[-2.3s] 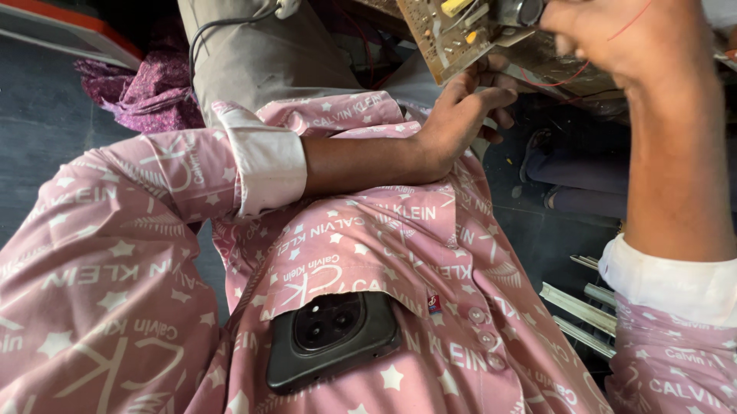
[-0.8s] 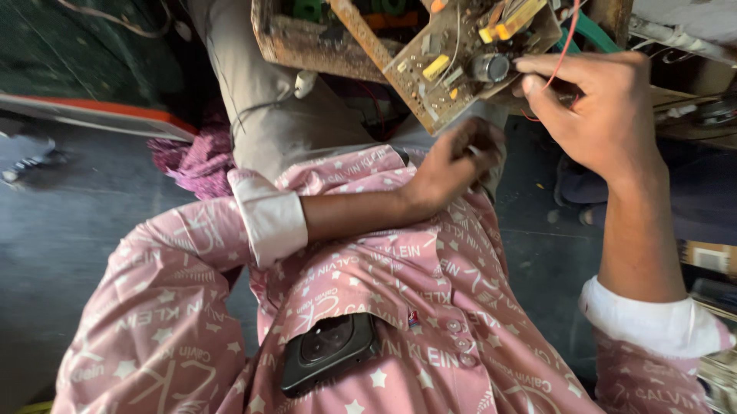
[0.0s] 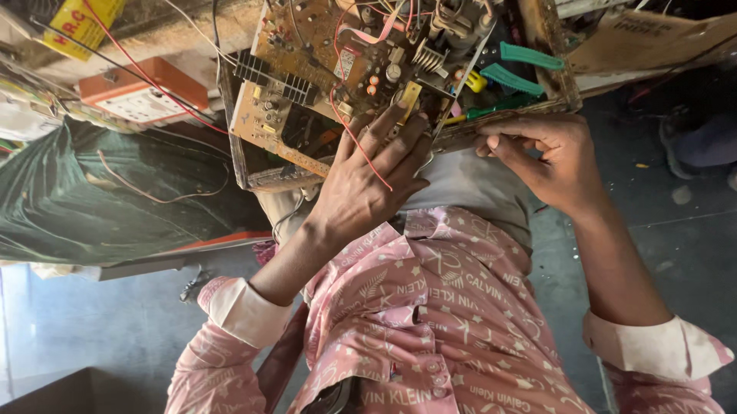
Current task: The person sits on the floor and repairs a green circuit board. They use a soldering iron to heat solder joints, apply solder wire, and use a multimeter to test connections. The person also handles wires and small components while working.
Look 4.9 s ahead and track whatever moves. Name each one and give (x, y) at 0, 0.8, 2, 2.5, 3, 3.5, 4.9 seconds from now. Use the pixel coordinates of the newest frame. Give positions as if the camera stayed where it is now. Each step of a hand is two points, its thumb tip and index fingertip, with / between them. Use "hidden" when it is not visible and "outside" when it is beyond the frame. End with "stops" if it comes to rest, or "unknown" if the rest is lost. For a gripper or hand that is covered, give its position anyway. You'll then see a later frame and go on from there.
green and brown circuit board: (357, 63) (357, 68) (357, 79) (351, 88) (367, 72) (348, 67) (387, 33)
left hand: (424, 183)/(427, 138) (432, 189)/(428, 136) (429, 158)/(425, 141) (428, 164)/(438, 139) (436, 158)/(450, 133) (394, 180)/(383, 161) (279, 79)/(300, 46)
right hand: (490, 139)/(483, 130) (477, 141)/(469, 130) (485, 130)/(472, 121) (517, 86)/(510, 72) (513, 23)/(499, 11) (550, 7)/outside outside

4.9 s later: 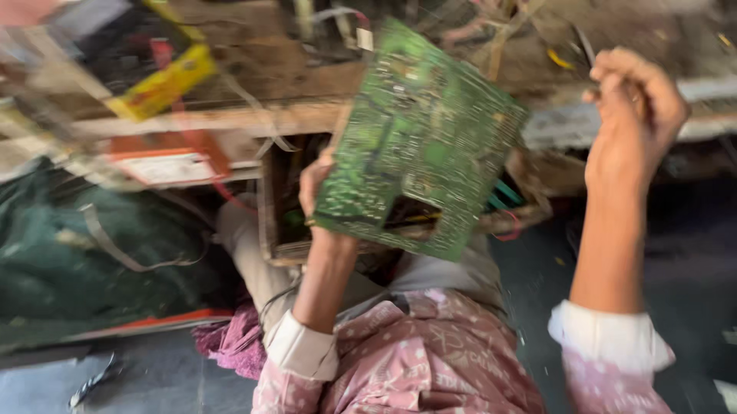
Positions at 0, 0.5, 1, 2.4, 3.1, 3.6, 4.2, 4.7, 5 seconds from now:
green and brown circuit board: (420, 144) (402, 159) (396, 162) (399, 163) stops
black-handled soldering iron: hidden hidden hidden (730, 99) (731, 99) (732, 99) (728, 103) (718, 94) (715, 96)
left hand: (322, 164)/(343, 141) (300, 192)/(312, 192) (297, 195)/(313, 180) (301, 192)/(324, 169) (304, 195)/(329, 170) (302, 198)/(325, 180) (303, 200)/(323, 189) (301, 203)/(315, 210) (301, 203)/(311, 218)
right hand: (610, 80)/(615, 68) outside unknown

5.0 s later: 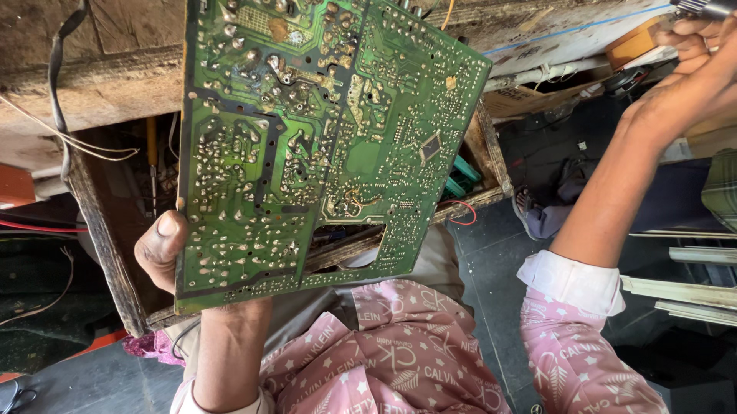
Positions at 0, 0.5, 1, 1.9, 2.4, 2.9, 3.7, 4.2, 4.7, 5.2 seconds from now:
green and brown circuit board: (322, 143) (327, 142) (335, 125) (337, 134) (338, 132) (335, 135) stops
black-handled soldering iron: (705, 7) (706, 3) (638, 39) (433, 146) (434, 149) (440, 144) (418, 197) (425, 158) (434, 150) (433, 157)
left hand: (172, 228)/(192, 251) (170, 223)/(202, 162) (221, 189)/(234, 177) (220, 167)/(245, 155) (221, 169)/(246, 154) (218, 170)/(244, 155) (223, 170)/(248, 152) (221, 172)/(248, 155) (222, 170)/(249, 150) (219, 170)/(243, 154)
right hand: (735, 35)/(715, 28) (736, 40)/(706, 35) (638, 121)/(628, 103) (503, 168)/(504, 146) (504, 174)/(504, 147) (512, 170)/(511, 143) (476, 242)/(497, 197) (491, 187)/(491, 163) (501, 176)/(495, 157) (499, 184)/(497, 163)

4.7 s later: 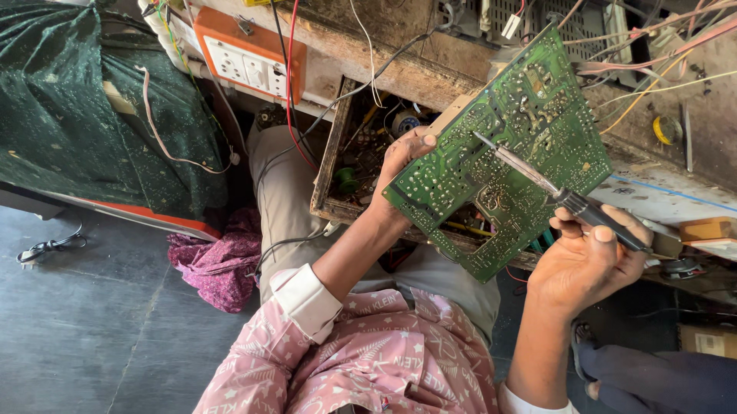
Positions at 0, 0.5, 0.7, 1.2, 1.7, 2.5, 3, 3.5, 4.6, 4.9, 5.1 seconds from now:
green and brown circuit board: (504, 153) (505, 154) (506, 153) (506, 154) (505, 153) (504, 153) (503, 154) (504, 156) (507, 151) (491, 157) (487, 162)
black-handled soldering iron: (562, 195) (561, 198) (563, 200) (562, 199) (561, 198) (545, 201) (539, 201) (535, 205) (548, 198) (647, 222) outside
left hand: (425, 142)/(441, 141) (427, 140)/(438, 141) (428, 142)/(440, 145) (427, 142)/(440, 145) (427, 140)/(439, 144) (427, 139)/(443, 141) (428, 139)/(443, 142) (422, 136)/(442, 134) (421, 142)/(443, 140) (403, 142)/(428, 131) (389, 140)/(416, 124)
right hand: (605, 227)/(602, 218) (604, 229)/(603, 221) (605, 230)/(603, 220) (606, 231)/(601, 222) (606, 231)/(603, 221) (586, 234)/(590, 218) (580, 232)/(584, 219) (574, 240)/(578, 228) (593, 230)/(583, 213) (700, 275)/(684, 263) outside

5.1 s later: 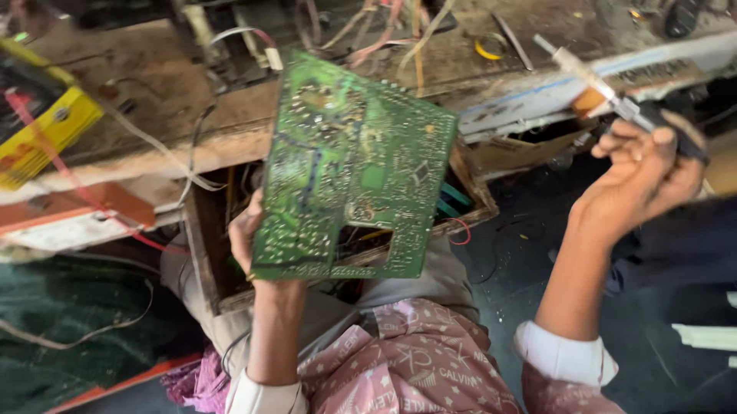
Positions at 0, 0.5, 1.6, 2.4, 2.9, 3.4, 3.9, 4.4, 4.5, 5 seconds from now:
black-handled soldering iron: (622, 106) (579, 85) (563, 95) (569, 104) (423, 188) (390, 198) (390, 199) (395, 195) (395, 194) (393, 200)
left hand: (247, 213)/(267, 180) (237, 219)/(245, 239) (241, 221)/(255, 216) (253, 214)/(276, 191) (275, 195)/(288, 180) (275, 192)/(295, 177) (277, 189)/(297, 175) (276, 191)/(294, 182) stops
right hand: (664, 134)/(661, 126) (611, 95)/(615, 91) (606, 104)/(604, 104) (613, 109)/(611, 111) (470, 204)/(468, 183) (434, 215)/(430, 196) (435, 216)/(430, 198) (439, 210)/(438, 191) (441, 211)/(440, 189) (438, 218)/(436, 197)

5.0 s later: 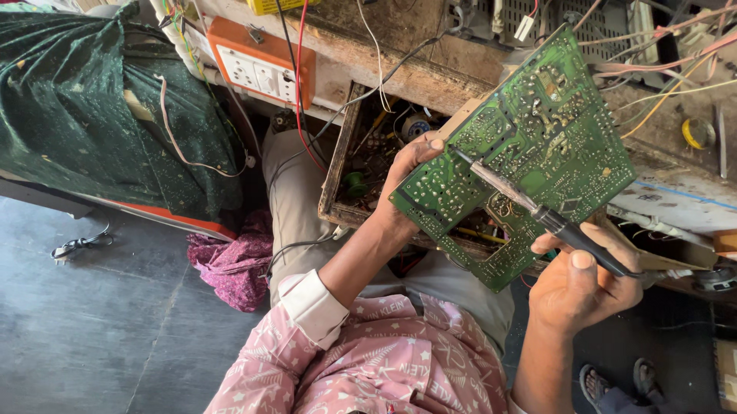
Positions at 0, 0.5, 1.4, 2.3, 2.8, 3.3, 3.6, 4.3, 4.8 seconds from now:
green and brown circuit board: (521, 159) (519, 159) (518, 157) (503, 166) (487, 168) (482, 162) (514, 170) (579, 257) (558, 179)
black-handled soldering iron: (540, 213) (546, 214) (540, 213) outside hidden hidden hidden hidden hidden
left hand: (433, 142)/(448, 144) (429, 143)/(449, 137) (427, 145)/(447, 137) (401, 147)/(431, 134) (403, 136)/(420, 127) (415, 133)/(418, 128) (419, 134)/(435, 104) (416, 219)/(449, 214) (438, 169)/(463, 153)
right hand: (580, 253)/(585, 234) (587, 255)/(591, 239) (582, 250)/(584, 228) outside outside outside (587, 246)/(583, 227) (704, 299)/(646, 277) (664, 255)/(646, 219)

